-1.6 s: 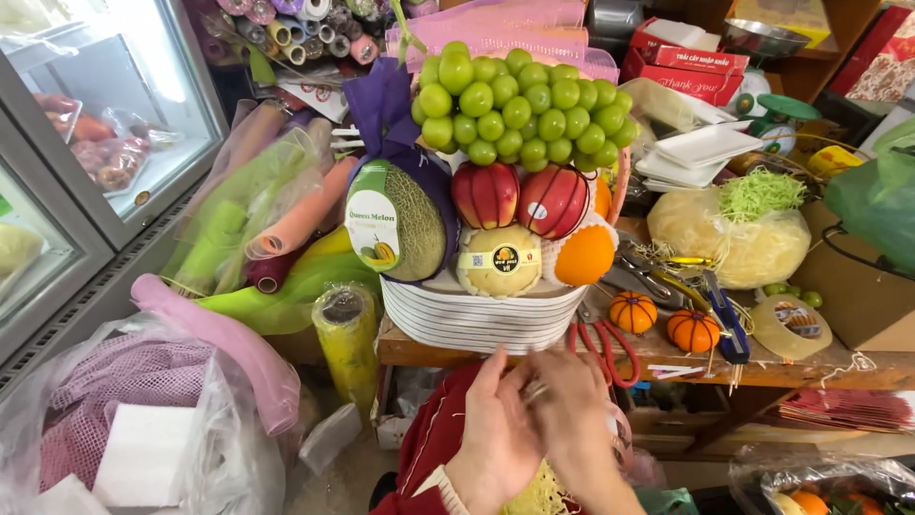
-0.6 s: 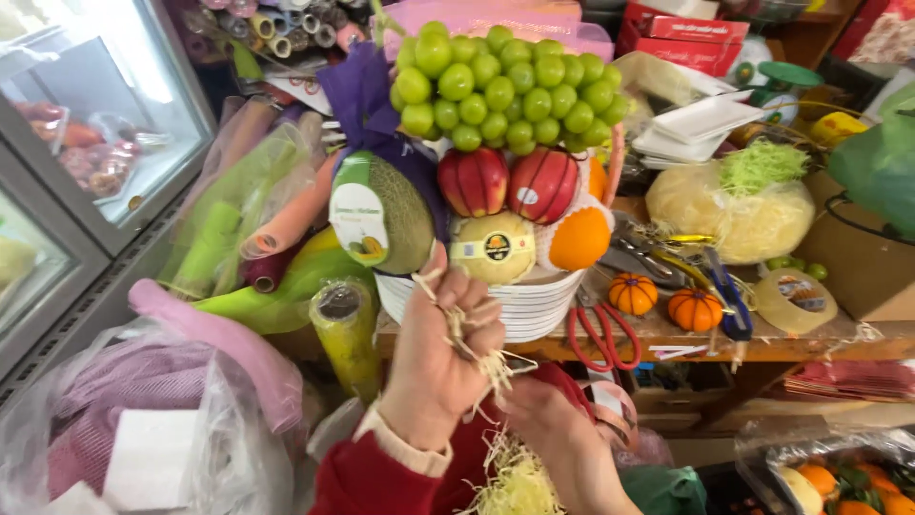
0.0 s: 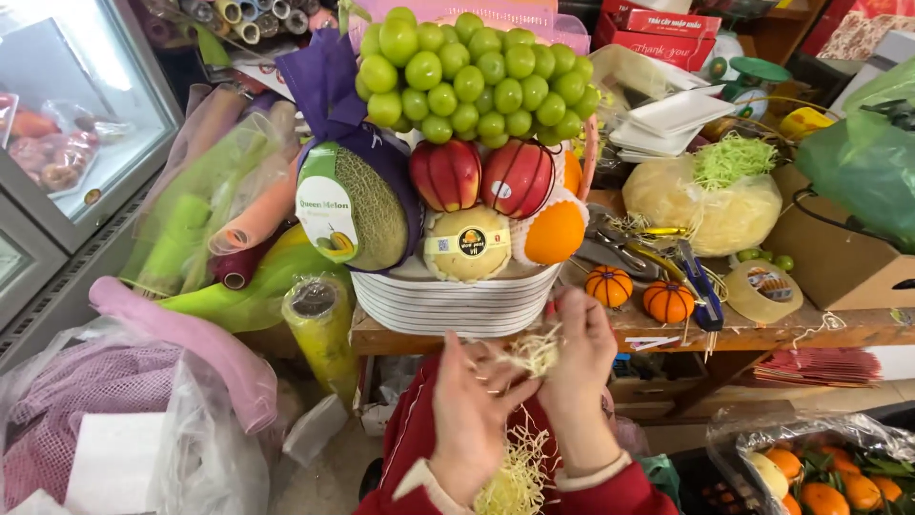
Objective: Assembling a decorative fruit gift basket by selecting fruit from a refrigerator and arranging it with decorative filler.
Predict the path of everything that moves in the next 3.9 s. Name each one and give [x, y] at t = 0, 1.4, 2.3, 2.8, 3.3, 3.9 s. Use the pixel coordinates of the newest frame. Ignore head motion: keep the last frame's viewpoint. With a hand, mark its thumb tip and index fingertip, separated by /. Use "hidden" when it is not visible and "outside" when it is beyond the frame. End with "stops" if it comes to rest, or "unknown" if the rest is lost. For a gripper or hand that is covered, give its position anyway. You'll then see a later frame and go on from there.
small tuft of pale shredded paper: [532, 353] [470, 367] [490, 204] [479, 155] [480, 154] [490, 161]
left hand: [450, 335]/[498, 342] [444, 332]/[463, 345] [435, 226]/[483, 235] [408, 247]/[459, 255] [409, 257]/[467, 265] [359, 339]/[397, 347]
right hand: [568, 295]/[555, 299] [497, 383]/[483, 305] [509, 222]/[491, 206] [486, 175]/[485, 157] [472, 215]/[494, 181] [529, 419]/[517, 390]

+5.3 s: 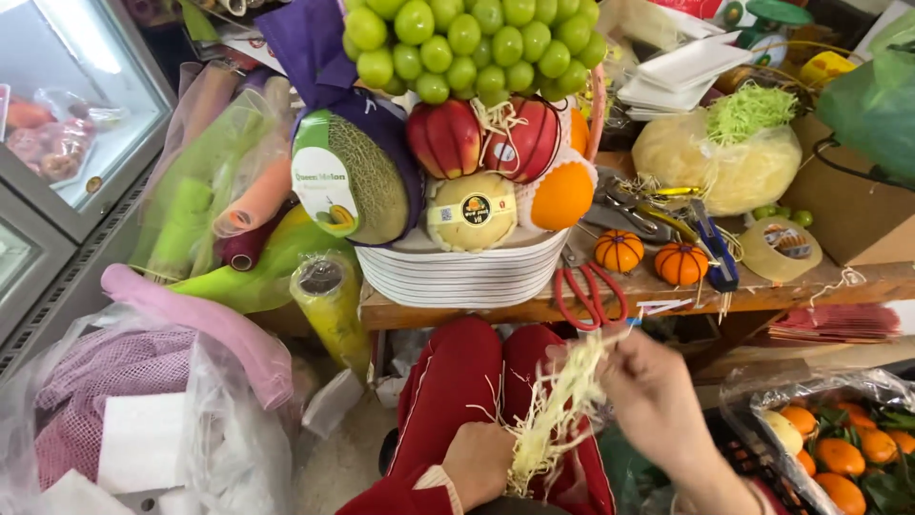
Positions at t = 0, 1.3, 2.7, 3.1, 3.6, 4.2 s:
larger tuft of pale shredded paper: [572, 379] [551, 341] [479, 340] [468, 332] [391, 109] [378, 92]
pile of pale shredded paper: [529, 458] [483, 437] [483, 437] [483, 437] hidden hidden
left hand: [495, 451]/[497, 465] [527, 324]/[535, 312] [468, 342]/[484, 328] [455, 302]/[477, 303] [383, 122]/[374, 116] [274, 39]/[333, 68]
right hand: [587, 363]/[566, 364] [572, 318]/[515, 312] [488, 361]/[480, 282] [483, 323]/[474, 314] [374, 208]/[371, 144] [297, 97]/[355, 120]

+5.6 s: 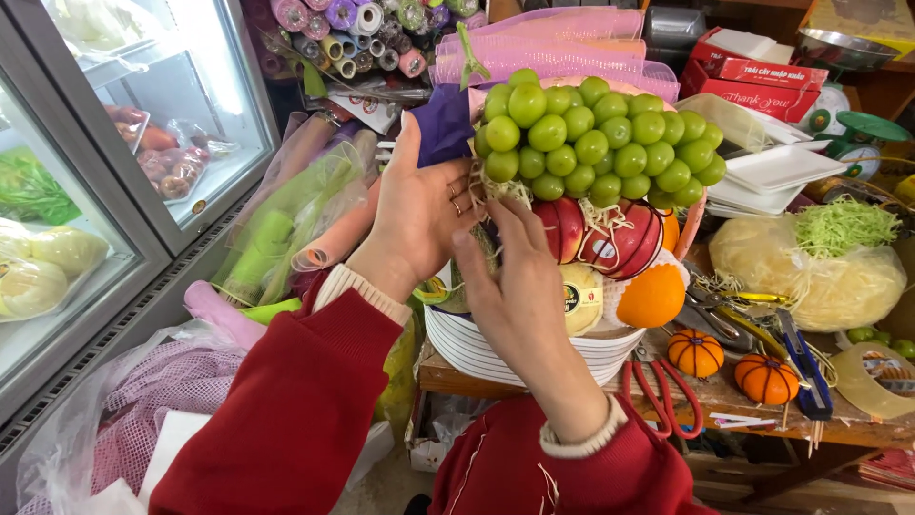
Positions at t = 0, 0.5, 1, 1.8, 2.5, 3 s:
left hand: [407, 113]/[494, 153] [407, 106]/[479, 146] [421, 104]/[501, 138] [373, 196]/[415, 180] [421, 189]/[454, 197] [427, 151]/[468, 173]
right hand: [458, 229]/[489, 204] [453, 201]/[472, 193] [469, 214]/[484, 180] [486, 247]/[475, 220] [475, 264]/[489, 227] [471, 230]/[475, 208]

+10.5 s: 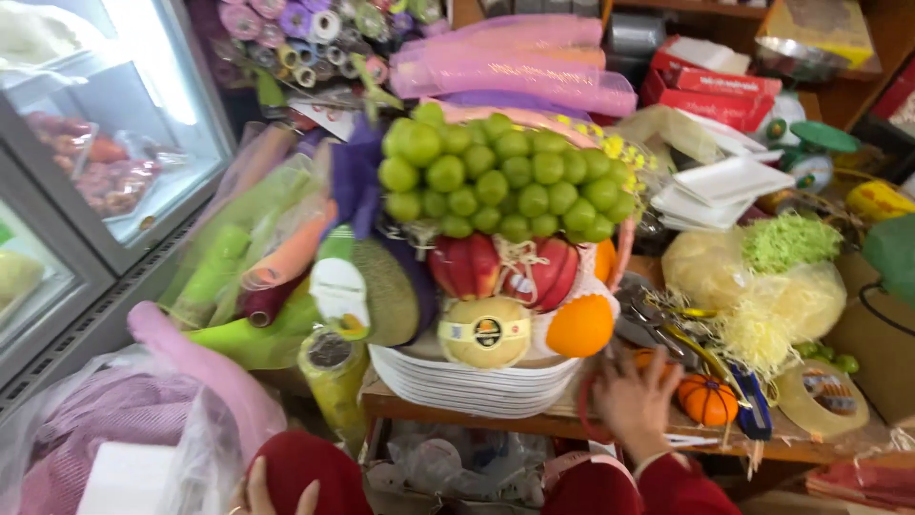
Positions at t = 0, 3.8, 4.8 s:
left hand: [311, 489]/[255, 464] outside outside
right hand: [592, 382]/[601, 354] [417, 474]/[386, 462] outside

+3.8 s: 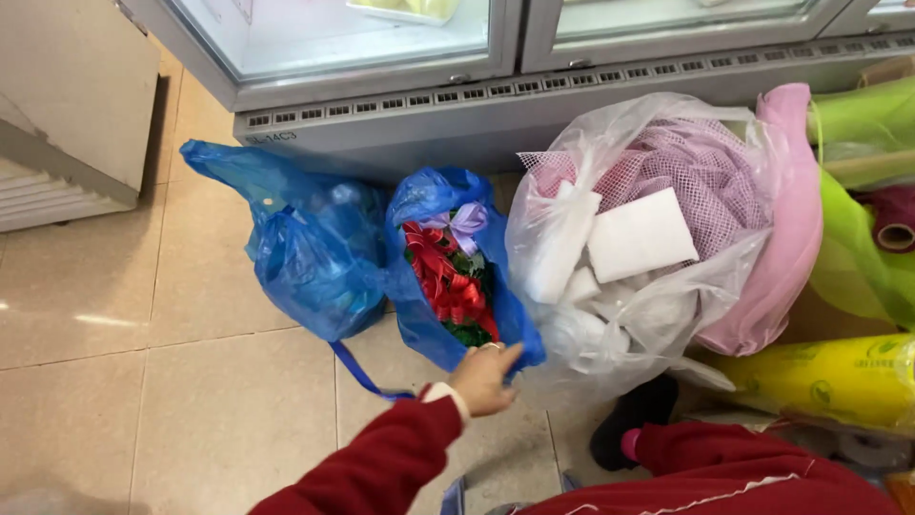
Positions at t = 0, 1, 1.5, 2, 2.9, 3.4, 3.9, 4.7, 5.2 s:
blue plastic bag of bows and greenery: [450, 272] [447, 307] [448, 308] [445, 304] [454, 275] [454, 275] [454, 275] hidden hidden
green artificial leaf sprig: hidden hidden hidden [421, 337] [494, 331] [481, 292] [612, 341] outside hidden
left hand: [511, 386]/[518, 348] [418, 371]/[416, 359] [429, 363]/[431, 349] [399, 350]/[413, 330] [473, 329]/[469, 314] [462, 285]/[458, 267] [606, 350]/[612, 321] outside unknown
right hand: outside/[770, 473] [514, 432]/[492, 398] [512, 437]/[498, 400] [524, 431]/[507, 399] [499, 336]/[519, 290] [505, 310]/[507, 286] [638, 361]/[635, 336] outside unknown

